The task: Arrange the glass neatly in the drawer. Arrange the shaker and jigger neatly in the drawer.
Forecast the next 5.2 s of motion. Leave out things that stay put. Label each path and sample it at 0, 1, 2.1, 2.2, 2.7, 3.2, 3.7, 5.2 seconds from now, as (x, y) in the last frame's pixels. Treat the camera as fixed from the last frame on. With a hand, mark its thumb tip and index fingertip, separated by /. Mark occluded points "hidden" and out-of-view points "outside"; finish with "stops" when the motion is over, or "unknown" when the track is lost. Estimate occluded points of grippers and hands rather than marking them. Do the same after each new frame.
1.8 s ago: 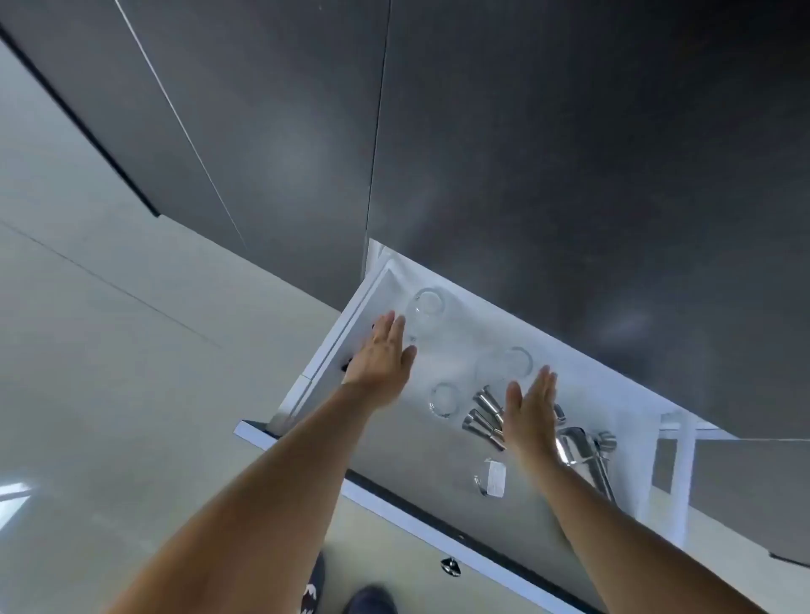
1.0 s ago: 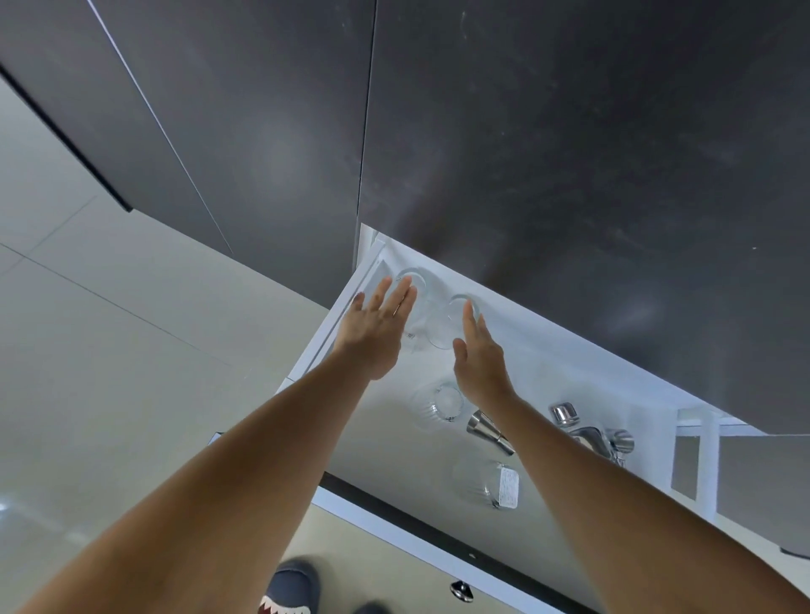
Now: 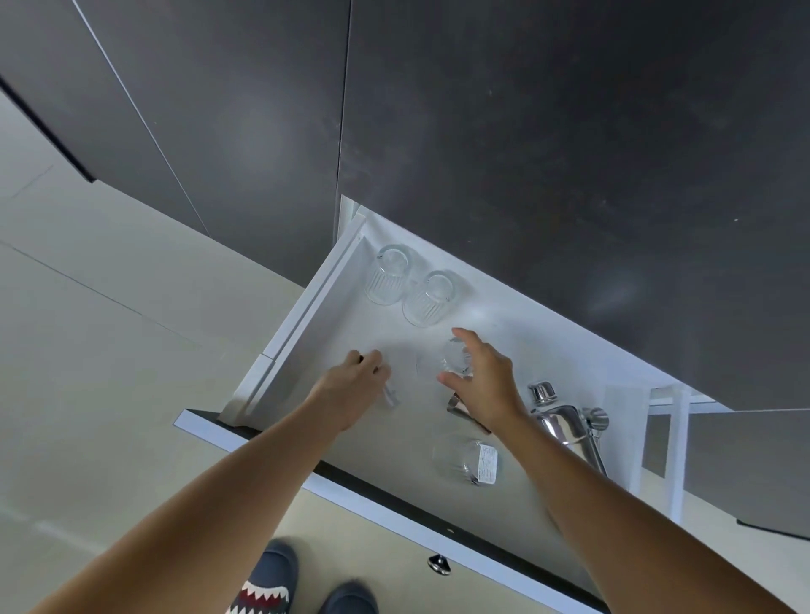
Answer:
clear ribbed glass: (448, 361) (373, 318) stops
clear ribbed glass with label: (464, 460) (424, 372) (418, 334) stops
small dropper bottle with black cap: (375, 382) (363, 440) (390, 454) (392, 455) (472, 397) (496, 371) (496, 371) (474, 349)
small dropper bottle with black cap: (387, 391) (388, 425) (394, 430) (408, 432) (506, 387) (506, 387) (506, 387) (485, 365)
steel cocktail shaker: (572, 441) (572, 441) (572, 441) (572, 441) (633, 496) (589, 488) (521, 494) (361, 445)
left hand: (351, 393)/(383, 362) (380, 333)/(364, 294) unknown
right hand: (439, 373)/(453, 329) (426, 386)/(436, 352) (384, 437)/(395, 417) (397, 445)/(407, 424) (525, 441)/(544, 418) (569, 549)/(583, 471) (536, 535)/(523, 457) (553, 427)/(544, 424)

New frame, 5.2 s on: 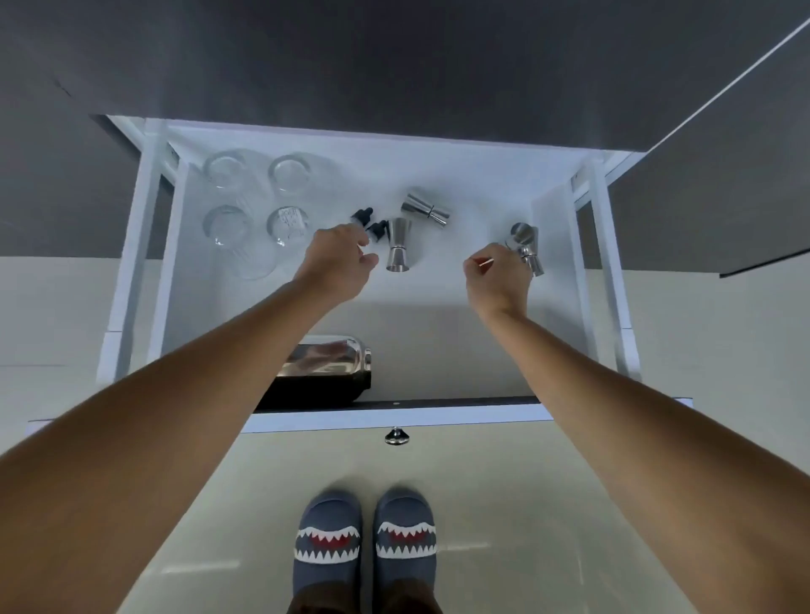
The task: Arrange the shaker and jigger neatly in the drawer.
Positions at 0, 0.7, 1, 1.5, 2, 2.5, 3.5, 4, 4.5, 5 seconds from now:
small dropper bottle with black cap: (357, 224) (342, 213) (342, 213) (342, 213) (342, 213) (342, 213) (367, 212) (367, 246) (366, 198) (367, 200)
small dropper bottle with black cap: (373, 234) (361, 224) (361, 224) (361, 224) (361, 224) (361, 224) (374, 225) (382, 261) (378, 255) (369, 247)
steel jigger: (425, 210) (434, 217) (466, 214) (449, 203) stops
steel jigger: (399, 244) (401, 242) (403, 210) (411, 203) stops
steel jigger: (518, 237) (518, 237) (518, 237) (518, 238) (518, 239) (427, 239) (419, 234) stops
steel jigger: (532, 257) (532, 257) (532, 257) (530, 255) (529, 254) (489, 247) (453, 233) stops
left hand: (373, 253)/(365, 245) (396, 253)/(388, 264) (407, 214)/(403, 201) (413, 223)/(402, 188) (507, 254)/(522, 230) (438, 246)/(425, 230) (361, 235)/(363, 218) (362, 262)/(352, 238) (367, 217)/(370, 194) (365, 216)/(366, 182)
right hand: (475, 264)/(467, 266) (442, 234)/(449, 220) (462, 214)/(468, 198) (490, 207)/(491, 170) (520, 260)/(534, 258) (483, 254)/(487, 237) (404, 282)/(396, 290) (382, 285)/(404, 282) (368, 272)/(378, 258) (362, 263)/(373, 242)

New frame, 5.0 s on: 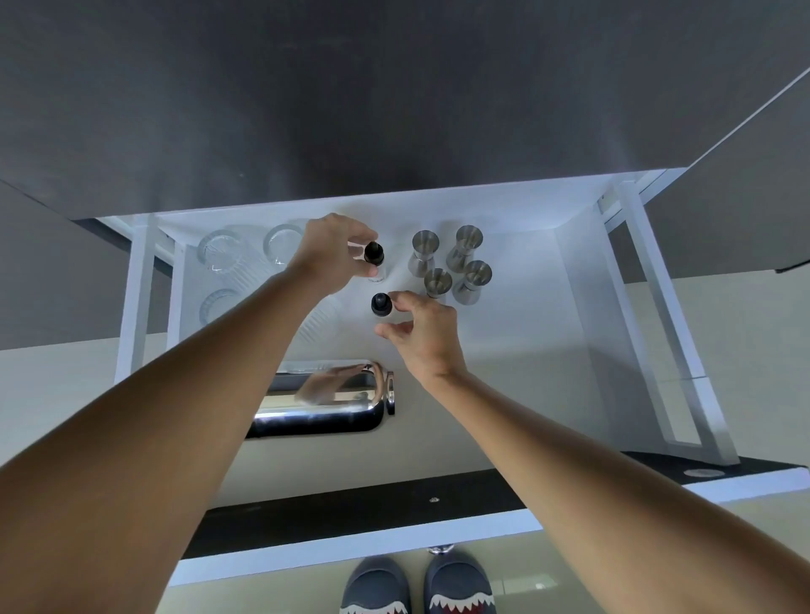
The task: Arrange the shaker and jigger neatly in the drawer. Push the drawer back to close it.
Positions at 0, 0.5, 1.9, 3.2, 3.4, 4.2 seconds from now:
white drawer with dark front: (405, 361) (405, 361) (401, 285) (387, 211) stops
left hand: (375, 276)/(372, 238) (336, 362)/(318, 314) (334, 340)/(281, 276) (321, 233)/(275, 179) (330, 232)/(274, 179) (342, 239)/(274, 186)
right hand: (378, 327)/(387, 301) (403, 363)/(409, 334) (456, 337)/(468, 269) (432, 235)/(481, 171) (428, 237)/(479, 171) (434, 257)/(477, 185)

